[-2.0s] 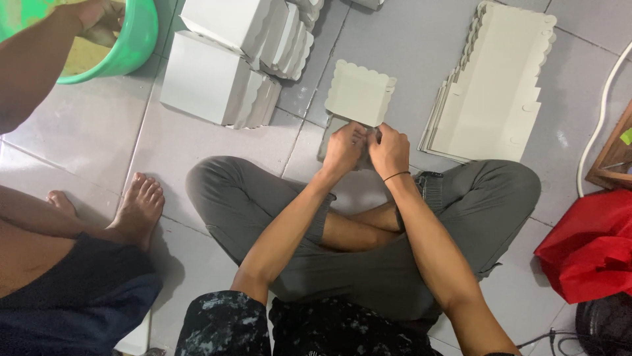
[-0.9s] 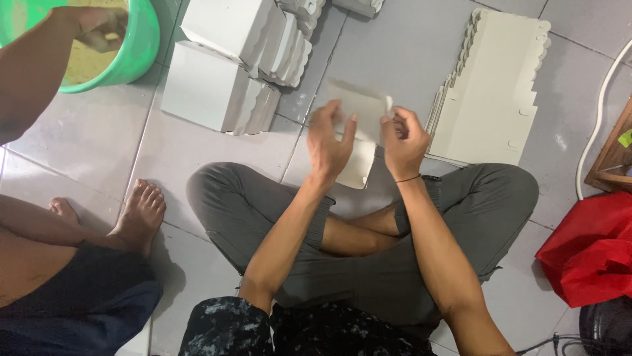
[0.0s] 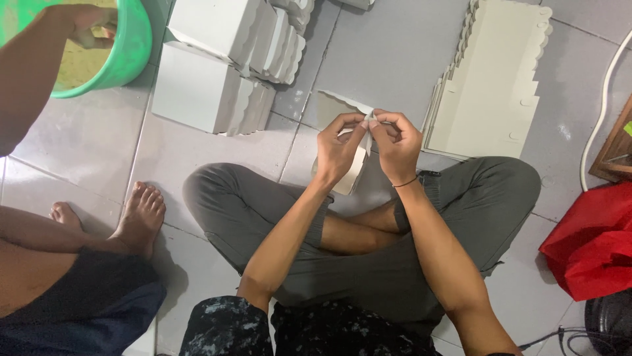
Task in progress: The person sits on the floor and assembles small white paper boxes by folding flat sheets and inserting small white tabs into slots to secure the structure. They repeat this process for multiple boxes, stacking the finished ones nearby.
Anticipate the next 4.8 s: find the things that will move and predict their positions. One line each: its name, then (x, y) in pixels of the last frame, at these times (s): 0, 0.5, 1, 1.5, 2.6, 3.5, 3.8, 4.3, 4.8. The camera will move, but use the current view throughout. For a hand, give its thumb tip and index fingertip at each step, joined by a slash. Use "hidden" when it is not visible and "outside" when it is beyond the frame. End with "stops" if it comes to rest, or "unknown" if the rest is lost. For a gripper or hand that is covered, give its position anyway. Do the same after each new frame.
small white paper box: (354, 138) (356, 140) (355, 143) (355, 144) (351, 146) (352, 148) (354, 143) (366, 139) (368, 154)
left hand: (366, 123)/(365, 115) (367, 124)/(366, 119) (368, 126)/(368, 121) (368, 129)/(369, 125) (362, 122)/(365, 116) (360, 123)/(359, 119) (364, 129)/(371, 118) (349, 116)/(351, 104) (366, 127)/(376, 124)
right hand: (374, 123)/(374, 120) (375, 122)/(374, 121) (375, 123)/(374, 122) (377, 124)/(377, 123) (372, 124)/(372, 122) (365, 125)/(369, 122) (380, 121)/(382, 107) (406, 116)/(409, 95) (391, 118)/(398, 109)

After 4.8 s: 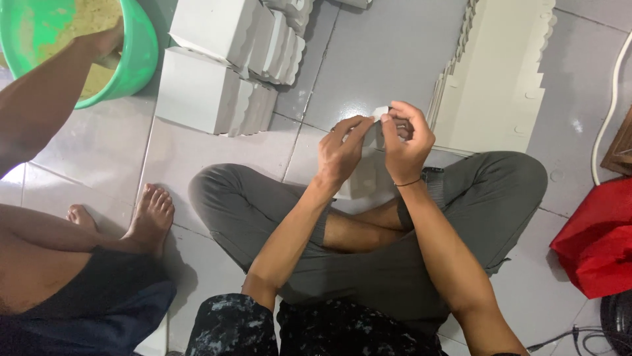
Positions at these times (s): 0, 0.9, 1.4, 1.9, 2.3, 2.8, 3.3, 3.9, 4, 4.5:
small white paper box: (366, 151) (356, 157) (354, 157) (354, 158) (354, 160) (356, 161) (358, 161) (361, 161) stops
left hand: (364, 125)/(373, 121) (353, 118)/(358, 116) (354, 119)/(358, 120) (357, 118)/(357, 119) (356, 118)/(357, 119) (359, 120)/(357, 121) (360, 121)/(360, 122) (363, 122)/(363, 123) (364, 125)/(364, 124) (359, 129)/(359, 131)
right hand: (388, 115)/(395, 105) (366, 123)/(369, 112) (363, 124)/(364, 114) (369, 120)/(366, 113) (368, 123)/(366, 114) (364, 121)/(364, 114) (365, 122)/(366, 115) (371, 123)/(370, 114) (371, 124)/(370, 117) (366, 131)/(362, 126)

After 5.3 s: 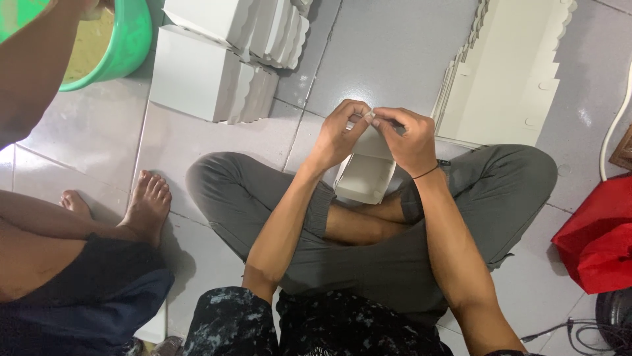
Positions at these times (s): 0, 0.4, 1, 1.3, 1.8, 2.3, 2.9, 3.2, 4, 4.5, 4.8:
small white paper box: (369, 156) (372, 157) (372, 157) (369, 157) (370, 157) (365, 137) (370, 123) (373, 117) (373, 109) (364, 90) (364, 88)
left hand: (372, 118)/(371, 118) (370, 117)/(372, 119) (372, 120)/(371, 116) (374, 121)/(371, 110) (369, 119)/(378, 109) (333, 99)/(334, 92) (340, 100)/(343, 87) (346, 104)/(350, 95) (355, 115)/(343, 120) (349, 105)/(338, 110) (350, 105)/(339, 107)
right hand: (373, 116)/(373, 112) (377, 117)/(374, 112) (379, 118)/(375, 110) (377, 118)/(377, 110) (379, 118)/(382, 113) (403, 109)/(399, 100) (398, 107)/(392, 99) (410, 111)/(396, 93) (376, 118)/(395, 113) (384, 106)/(390, 108) (385, 105)/(389, 108)

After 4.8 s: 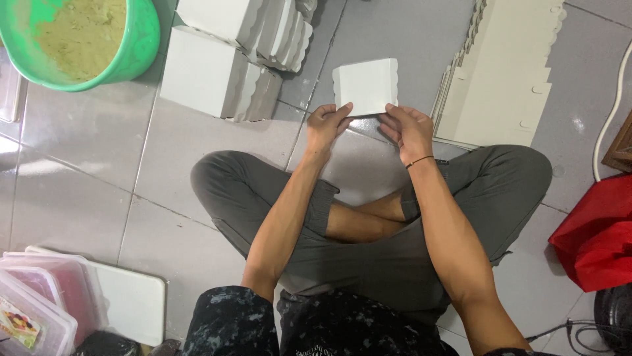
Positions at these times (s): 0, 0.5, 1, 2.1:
left hand: (352, 104)/(341, 108) (352, 105)/(342, 105) (351, 104)/(342, 106) (356, 104)/(348, 85)
right hand: (386, 105)/(389, 108) (386, 103)/(392, 106) (386, 103)/(392, 104) (377, 103)/(393, 83)

